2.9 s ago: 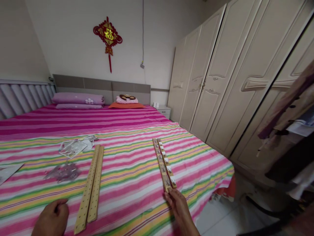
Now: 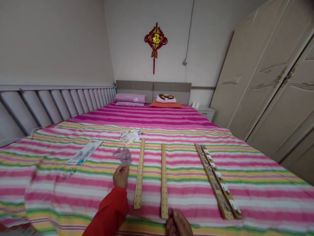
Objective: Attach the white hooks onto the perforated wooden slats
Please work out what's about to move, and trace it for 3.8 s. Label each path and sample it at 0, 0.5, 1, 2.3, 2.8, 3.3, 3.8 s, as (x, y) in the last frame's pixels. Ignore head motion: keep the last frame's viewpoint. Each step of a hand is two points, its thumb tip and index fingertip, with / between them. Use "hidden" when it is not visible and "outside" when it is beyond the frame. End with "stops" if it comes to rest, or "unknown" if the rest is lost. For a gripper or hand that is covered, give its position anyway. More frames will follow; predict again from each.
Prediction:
clear adhesive hook: (125, 165) (125, 169) (133, 172) (132, 174) (131, 176) (143, 176) (152, 184)
left hand: (128, 166)/(127, 167) (125, 174)/(126, 170) (133, 175)/(131, 175) (133, 185)/(133, 182) (129, 177)/(130, 178) (126, 174)/(125, 176) (149, 180)/(149, 178)

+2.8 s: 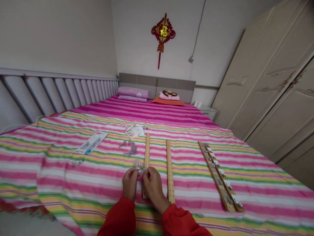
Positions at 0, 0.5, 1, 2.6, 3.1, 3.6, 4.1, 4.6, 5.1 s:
clear adhesive hook: (140, 167) (153, 168) (162, 176) (173, 195) stops
clear adhesive hook: (136, 165) (135, 165) (135, 164) (135, 164) (135, 164) (135, 164) (135, 164) (134, 164) (148, 165)
left hand: (138, 168)/(138, 169) (135, 166)/(133, 167) (160, 172)/(158, 171) (170, 188)/(168, 189) (169, 188)/(167, 189) (169, 185)/(167, 189) (169, 180)/(166, 187) (136, 164)/(132, 166) (147, 170)/(146, 167)
right hand: (147, 173)/(146, 178) (157, 170)/(157, 176) (167, 178)/(167, 182) (177, 196)/(179, 203) (177, 197)/(179, 205) unknown

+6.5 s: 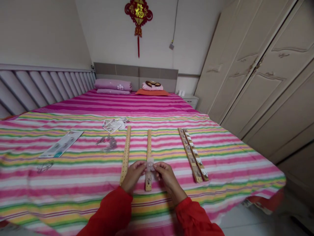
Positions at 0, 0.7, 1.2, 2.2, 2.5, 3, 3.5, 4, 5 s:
left hand: (149, 163)/(148, 164) (147, 162)/(146, 163) (146, 162)/(146, 162) (148, 162)/(145, 163) (149, 159)/(144, 162) (147, 160)/(146, 165) (147, 163)/(146, 166) (146, 163)/(145, 164) (115, 148)/(113, 148)
right hand: (154, 164)/(155, 168) (151, 163)/(153, 165) (151, 163)/(153, 165) (150, 166)/(153, 164) (151, 167)/(153, 165) (151, 167)/(149, 161) unknown

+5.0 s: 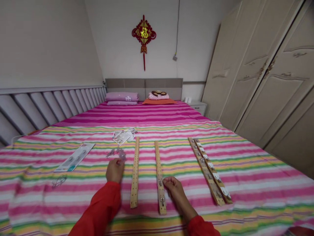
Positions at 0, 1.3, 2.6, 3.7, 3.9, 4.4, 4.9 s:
clear adhesive hook: (121, 157) (144, 171) (162, 185) (162, 167) stops
left hand: (125, 161)/(123, 162) (142, 173)/(143, 167) (155, 185)/(154, 181) (161, 164)/(158, 165) (160, 164)/(158, 165) stops
right hand: (163, 180)/(165, 181) (164, 179)/(163, 185) (167, 185)/(170, 188) (165, 166)/(164, 167) (163, 166)/(162, 167) stops

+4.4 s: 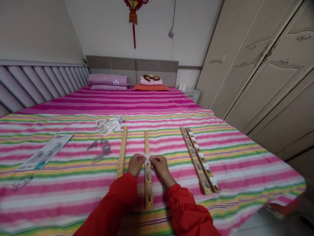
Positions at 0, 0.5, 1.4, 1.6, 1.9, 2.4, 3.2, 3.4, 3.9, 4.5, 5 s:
clear adhesive hook: hidden hidden hidden hidden hidden (89, 160) (110, 172) (123, 181) (139, 191) (146, 157) (147, 148)
left hand: (146, 157)/(145, 158) (146, 158)/(144, 158) (149, 156)/(143, 161) (149, 156)/(144, 160) (148, 151)/(144, 159) (90, 160)/(88, 158) (105, 178)/(109, 175) (114, 188)/(118, 187) (133, 190)/(131, 193) (144, 155)/(143, 153) (147, 146)/(144, 146)
right hand: (150, 158)/(150, 160) (150, 158)/(150, 160) (149, 163)/(151, 158) (149, 163)/(151, 158) (152, 164)/(152, 157) (153, 162)/(153, 158) (155, 160)/(155, 159) (152, 161)/(152, 162) (142, 185)/(142, 185) (150, 157)/(151, 153) (149, 149)/(150, 149)

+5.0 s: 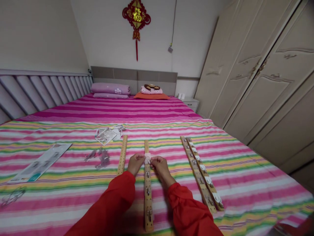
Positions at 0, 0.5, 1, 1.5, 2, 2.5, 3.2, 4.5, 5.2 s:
clear adhesive hook: hidden hidden hidden hidden hidden hidden (96, 157) (119, 172) (136, 186)
left hand: (147, 157)/(144, 157) (145, 158)/(145, 159) (146, 159)/(145, 160) (146, 158)/(145, 160) (144, 153)/(144, 157) (106, 160)/(107, 158) (97, 164)/(98, 161) (114, 178)/(112, 175) (126, 194)/(130, 191)
right hand: (150, 160)/(151, 160) (150, 161)/(151, 162) (150, 161)/(151, 161) (150, 163)/(152, 160) (150, 164)/(151, 160) (152, 164)/(151, 161) (153, 164)/(151, 161) (153, 164)/(153, 164) (138, 189)/(139, 192)

